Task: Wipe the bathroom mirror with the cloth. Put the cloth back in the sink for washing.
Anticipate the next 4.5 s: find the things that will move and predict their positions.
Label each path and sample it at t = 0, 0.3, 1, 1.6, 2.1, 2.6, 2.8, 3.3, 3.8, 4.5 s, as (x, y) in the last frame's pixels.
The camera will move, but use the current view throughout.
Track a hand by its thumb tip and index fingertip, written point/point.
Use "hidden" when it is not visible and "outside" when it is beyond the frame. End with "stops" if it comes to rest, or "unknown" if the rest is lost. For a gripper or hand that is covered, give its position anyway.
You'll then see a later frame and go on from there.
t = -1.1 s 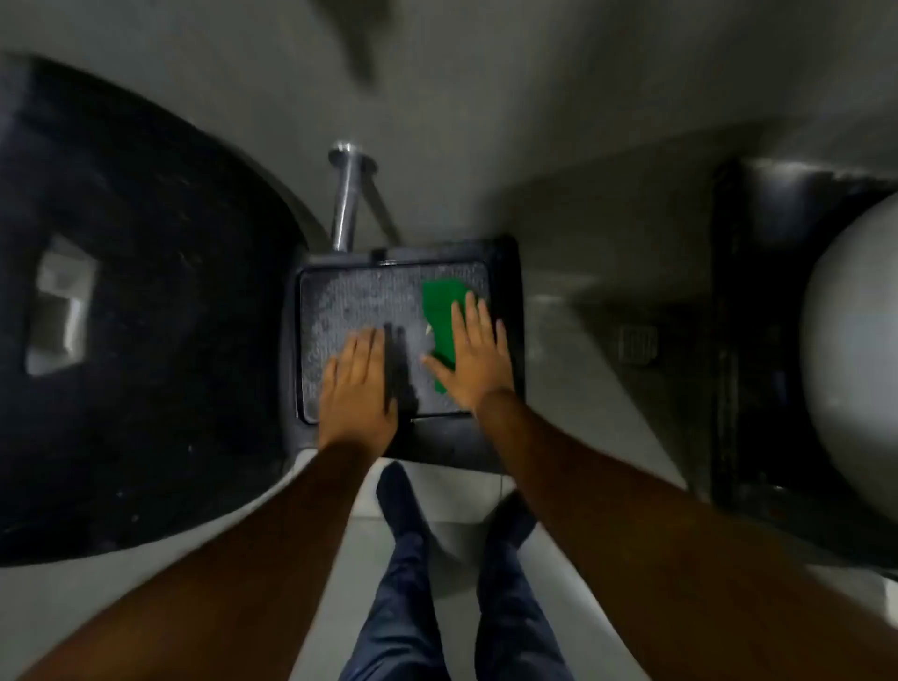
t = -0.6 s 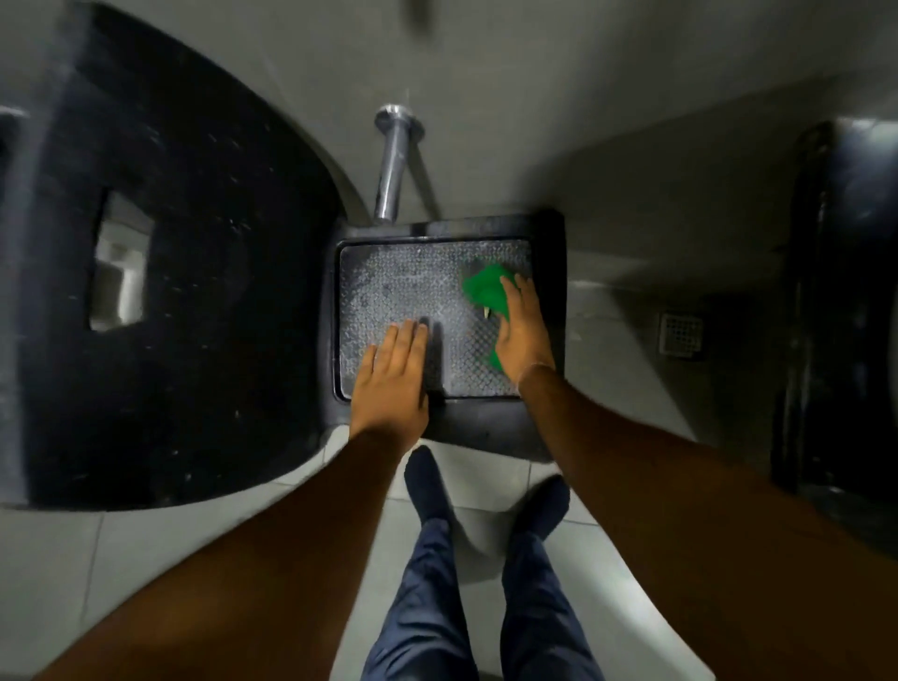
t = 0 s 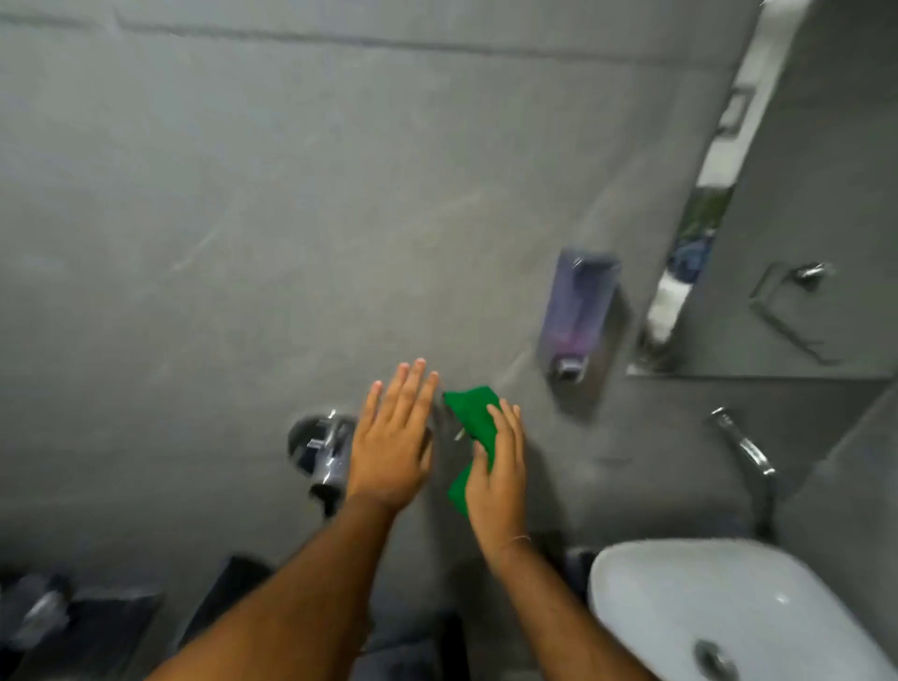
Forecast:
green cloth: (476, 428) (649, 278) (664, 304) (674, 259) outside outside outside (855, 377) (862, 159) (457, 628)
left hand: (422, 428)/(428, 365) (558, 218)/(554, 135) (694, 76)/outside (690, 83)/outside (681, 86)/outside (682, 87)/outside (689, 90)/outside (688, 84)/outside (585, 117)/(609, 7) (388, 666)/(381, 626)
right hand: (484, 443)/(492, 404) (646, 303)/(676, 251) (641, 330)/(682, 294) (658, 266)/(700, 221) outside outside outside (882, 371)/outside (872, 128)/outside (464, 621)/(475, 588)

